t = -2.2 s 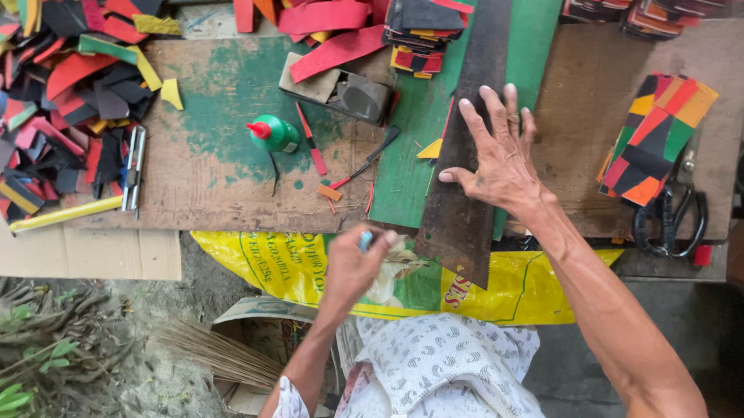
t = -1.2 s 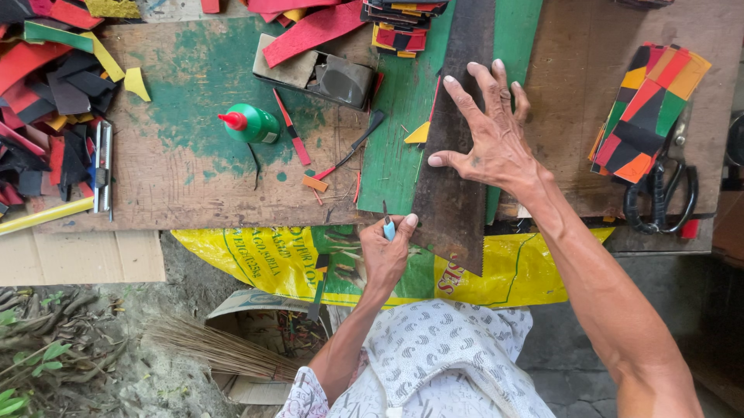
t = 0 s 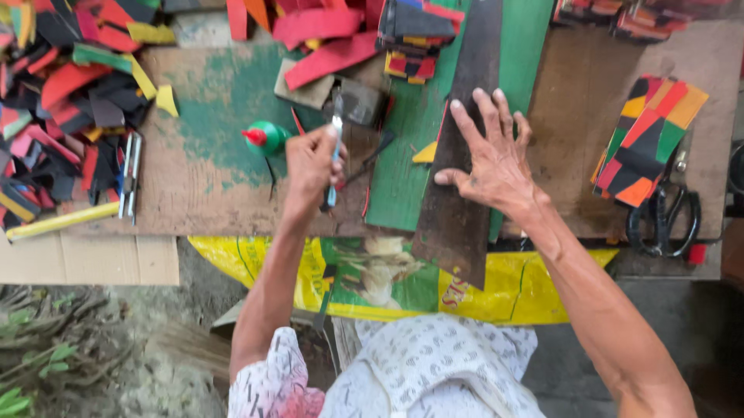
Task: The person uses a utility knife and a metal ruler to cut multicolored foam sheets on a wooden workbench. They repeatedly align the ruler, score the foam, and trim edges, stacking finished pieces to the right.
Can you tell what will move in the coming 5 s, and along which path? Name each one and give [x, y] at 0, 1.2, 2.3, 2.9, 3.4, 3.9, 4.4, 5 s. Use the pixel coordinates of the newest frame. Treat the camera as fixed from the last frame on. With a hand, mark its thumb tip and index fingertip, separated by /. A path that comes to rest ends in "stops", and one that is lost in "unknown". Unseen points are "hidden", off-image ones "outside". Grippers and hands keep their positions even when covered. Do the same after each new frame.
light blue utility knife: [335, 151] [336, 141] [324, 144] [343, 143] [341, 137] [350, 159] [359, 219] [357, 209]
left hand: [344, 134]/[352, 155] [338, 136]/[336, 134] [324, 133]/[338, 149] [339, 148]/[337, 139] [348, 147]/[346, 141] [338, 138]/[346, 159] [356, 204]/[366, 220] [359, 209]/[366, 207]

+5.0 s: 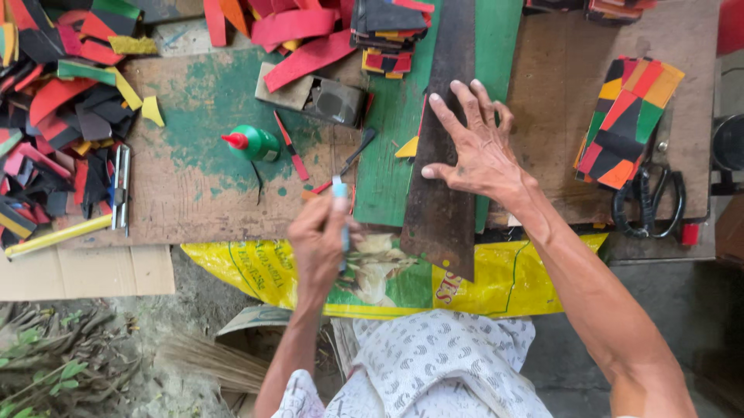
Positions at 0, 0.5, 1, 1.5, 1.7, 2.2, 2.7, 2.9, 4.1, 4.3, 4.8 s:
light blue utility knife: [341, 202] [422, 116] [423, 115] [425, 117] [424, 118] [417, 156] [416, 167] [413, 190] [418, 117] stops
left hand: [343, 202]/[350, 200] [423, 118]/[423, 109] [424, 117]/[425, 112] [427, 122]/[424, 129] [426, 126]/[422, 132] [418, 166]/[416, 169] [419, 175]/[420, 180] [415, 199]/[413, 198] [419, 121]/[419, 111] [421, 119]/[421, 109] [424, 121]/[423, 127]
right hand: [426, 175]/[434, 99] [433, 176]/[435, 101] [434, 176]/[435, 102] [439, 175]/[435, 102] [439, 176]/[434, 101] [434, 176]/[435, 102] [429, 189]/[436, 101] [426, 190]/[436, 99] [430, 180]/[432, 103] stops

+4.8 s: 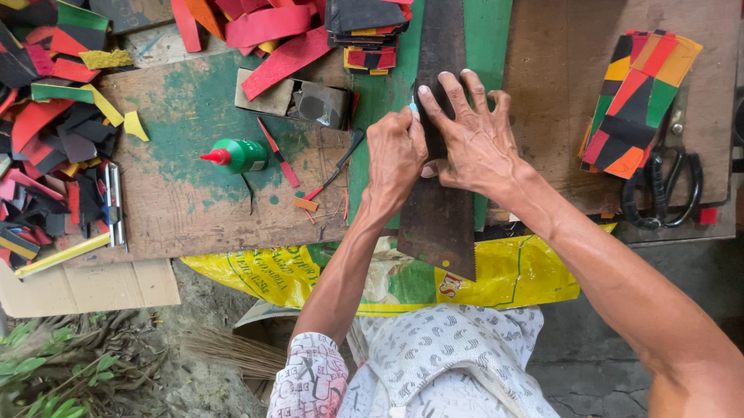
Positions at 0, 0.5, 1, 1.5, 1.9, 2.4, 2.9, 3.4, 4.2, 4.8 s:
light blue utility knife: [414, 109] [413, 115] [408, 165] [409, 172] [407, 192] [400, 223] [410, 109] [413, 106] [414, 111] [406, 165]
left hand: [416, 112]/[416, 118] [415, 124]/[412, 133] [411, 175]/[408, 183] [411, 184]/[411, 185] [408, 208]/[408, 205] [402, 236]/[401, 222] [410, 115]/[410, 107] [416, 113]/[416, 115] [416, 124]/[413, 125] [408, 179]/[408, 179]
right hand: [433, 173]/[423, 90] [436, 170]/[424, 88] [429, 175]/[427, 87] [424, 182]/[429, 85] [418, 188]/[428, 84] [417, 188]/[428, 85] [424, 176]/[426, 83] [431, 174]/[426, 84] [437, 166]/[425, 86] [427, 173]/[422, 89]

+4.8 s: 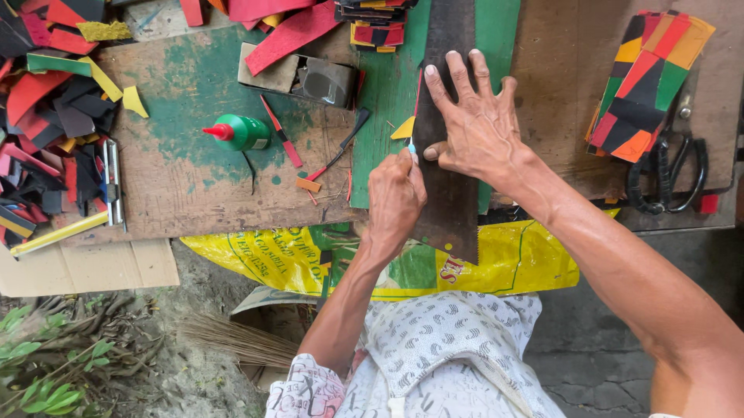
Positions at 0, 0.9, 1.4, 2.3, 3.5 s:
light blue utility knife: [412, 150] [408, 185] [400, 209] [376, 132] [416, 98]
left hand: [413, 164]/[413, 164] [407, 205]/[407, 200] [401, 223]/[402, 217] [390, 137]/[377, 123] [416, 103]/[417, 115]
right hand: [432, 158]/[429, 72] [427, 171]/[420, 84] [425, 169]/[418, 85] [426, 167]/[430, 77] [435, 164]/[432, 74]

